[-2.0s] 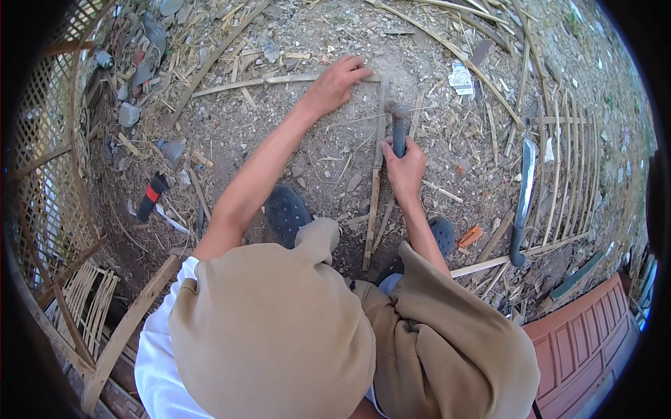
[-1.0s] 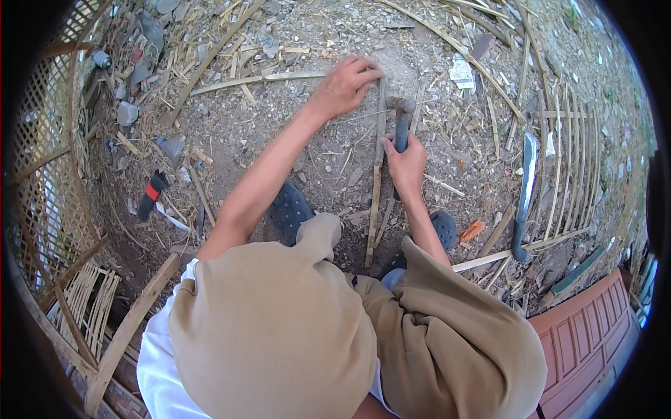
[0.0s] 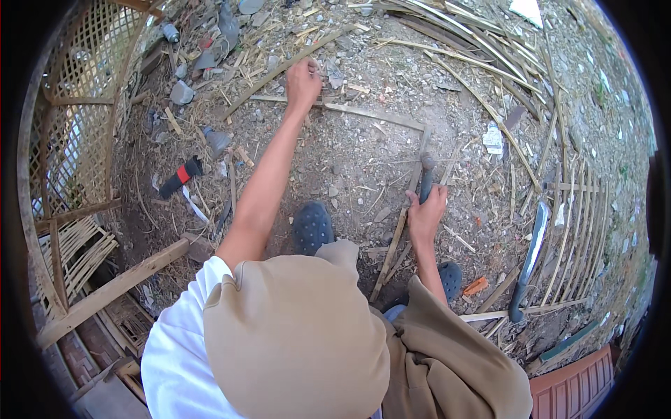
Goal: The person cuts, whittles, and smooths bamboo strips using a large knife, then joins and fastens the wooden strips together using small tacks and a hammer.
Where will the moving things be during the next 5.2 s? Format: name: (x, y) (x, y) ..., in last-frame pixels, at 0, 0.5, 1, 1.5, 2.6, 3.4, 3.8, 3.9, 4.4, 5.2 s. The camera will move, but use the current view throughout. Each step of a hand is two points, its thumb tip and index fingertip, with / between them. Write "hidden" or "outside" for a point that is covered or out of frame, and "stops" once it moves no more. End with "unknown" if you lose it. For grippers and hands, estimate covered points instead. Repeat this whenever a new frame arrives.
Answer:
left hand: (320, 73)/(319, 66) (324, 72)/(325, 67) (326, 72)/(324, 69) (329, 69)/(328, 67) (327, 79)/(325, 70) (311, 65)/(308, 62) (419, 128)/(423, 122) (425, 131)/(430, 126) (426, 124)/(427, 115) (429, 131)/(428, 119)

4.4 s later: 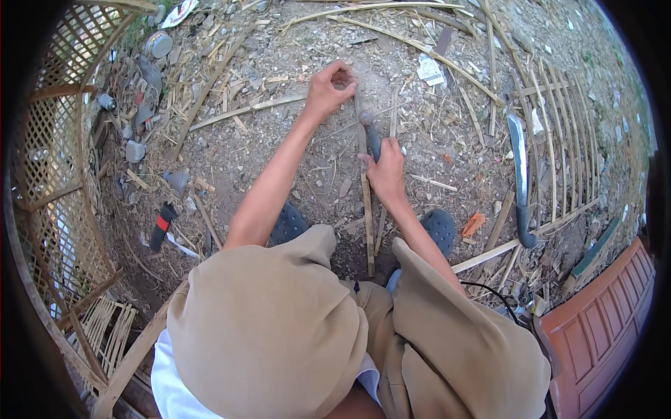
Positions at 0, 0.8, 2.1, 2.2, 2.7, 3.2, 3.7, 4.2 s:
hammer with dark handle: (374, 140) (376, 141) (379, 141) (379, 141) (378, 146) (389, 141) (380, 117) (379, 113)
right hand: (364, 155)/(380, 148) (364, 156)/(380, 148) (366, 156)/(382, 150) (366, 156)/(382, 150) (372, 159)/(383, 153) (382, 155)/(389, 159) (378, 135)/(385, 129) (380, 127)/(385, 121)

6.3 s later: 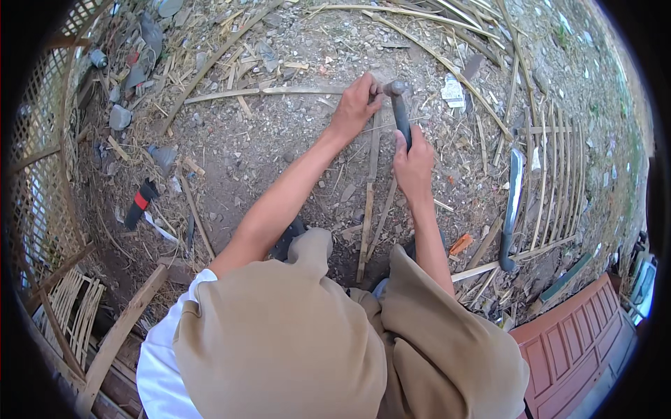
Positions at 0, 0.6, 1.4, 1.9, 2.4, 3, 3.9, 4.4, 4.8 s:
hammer with dark handle: (402, 119) (413, 117) (505, 67) (491, 131) (416, 117) (396, 132) (400, 131) (402, 126) (398, 125)
right hand: (402, 133)/(408, 135) (409, 132)/(414, 134) (491, 44)/(492, 47) (485, 152)/(489, 144) (410, 136)/(417, 132) (372, 151)/(394, 149) (383, 144)/(398, 144) (394, 140)/(403, 138) (396, 140)/(406, 138)

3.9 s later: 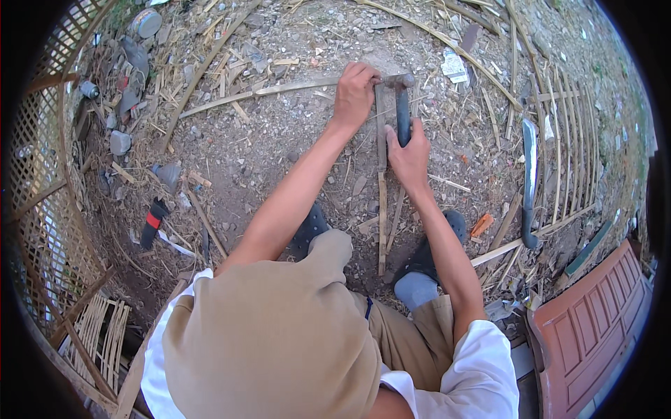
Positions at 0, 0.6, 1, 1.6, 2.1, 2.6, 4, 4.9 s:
hammer with dark handle: (404, 113) (404, 108) (400, 107) (405, 107) (416, 101) (405, 104) (401, 108) (405, 97)
left hand: (370, 80)/(378, 76) (374, 79)/(375, 75) (372, 78)/(375, 74) (374, 78)/(376, 74) (375, 78)/(376, 74) (375, 78)/(376, 75) (375, 86)/(375, 76) (373, 84)/(364, 74)
right hand: (388, 129)/(404, 127) (399, 123)/(408, 120) (401, 123)/(411, 120) (404, 122)/(414, 123) (409, 119)/(419, 120) (402, 120)/(411, 121) (401, 125)/(411, 126) (405, 117)/(415, 118)

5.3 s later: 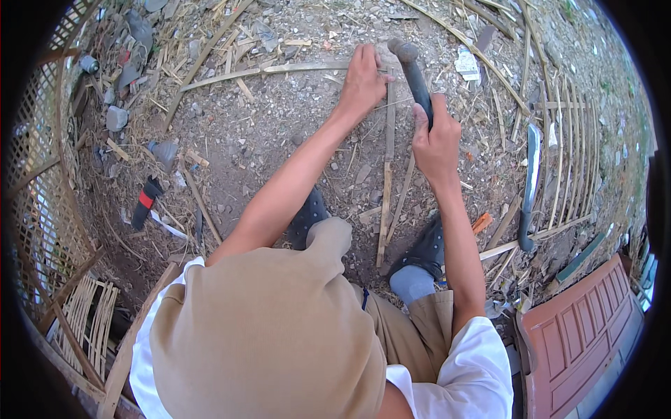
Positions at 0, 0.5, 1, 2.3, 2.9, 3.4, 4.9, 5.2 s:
hammer with dark handle: (418, 86) (412, 94) (419, 95) (435, 107) stops
grey and tan bamboo strip: (388, 164) (388, 164) (388, 164) (368, 168) (402, 100) (381, 99) (439, 168) (454, 176)
pale bamboo strip: (280, 68) (279, 68) (280, 68) (315, 64) (249, 82) (210, 78) (226, 143) (212, 153)
left hand: (385, 74)/(375, 62) (383, 74)/(375, 63) (388, 75)/(378, 61) (365, 78)/(370, 69) (390, 77)/(392, 72) (349, 71)/(360, 54) (324, 197)/(332, 190) (304, 192)/(321, 187)
right hand: (416, 106)/(426, 108) (415, 111)/(424, 113) (418, 111)/(424, 113) (359, 116)/(352, 121) (404, 92)/(391, 105) (373, 110)/(387, 114) (358, 210)/(370, 202) (370, 214)/(384, 201)

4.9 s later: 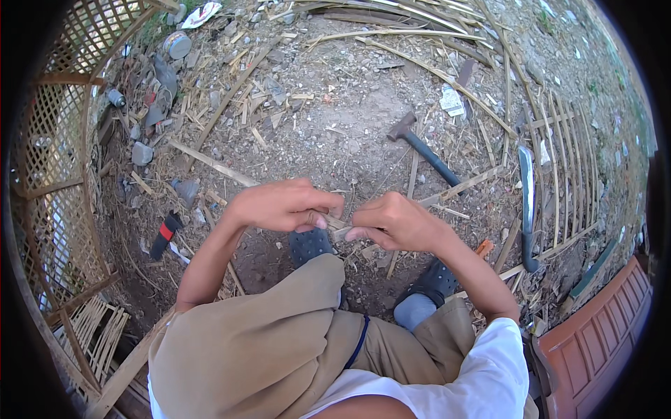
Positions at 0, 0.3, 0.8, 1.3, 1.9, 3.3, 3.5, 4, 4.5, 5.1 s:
grey and tan bamboo strip: (430, 200) (440, 203) (463, 192) (459, 203) (448, 209) (430, 202) (427, 211) (421, 179) (408, 211) (382, 208)
pale bamboo strip: (243, 179) (232, 187) (212, 204) (194, 95) (225, 38) stops
light brown bamboo strip: hidden hidden hidden hidden (380, 21) outside (299, 21) (269, 93) (298, 140) (281, 149)
left hand: (324, 227)/(331, 221) (307, 222)/(321, 218) (293, 164)/(296, 161) (248, 54)/(241, 39) (355, 22)/(366, 17) outside (248, 27)/(242, 36) (251, 98)/(240, 96) (281, 142)/(275, 136) (266, 148)/(261, 138)
right hand: (354, 238)/(365, 230) (359, 235)/(371, 224) (395, 154)/(404, 149) (384, 169)/(396, 168) (370, 183)/(381, 182) (338, 215)/(352, 204) (333, 209)/(348, 191) (440, 58)/(431, 68) (430, 113)/(427, 119) (374, 119)/(370, 116)

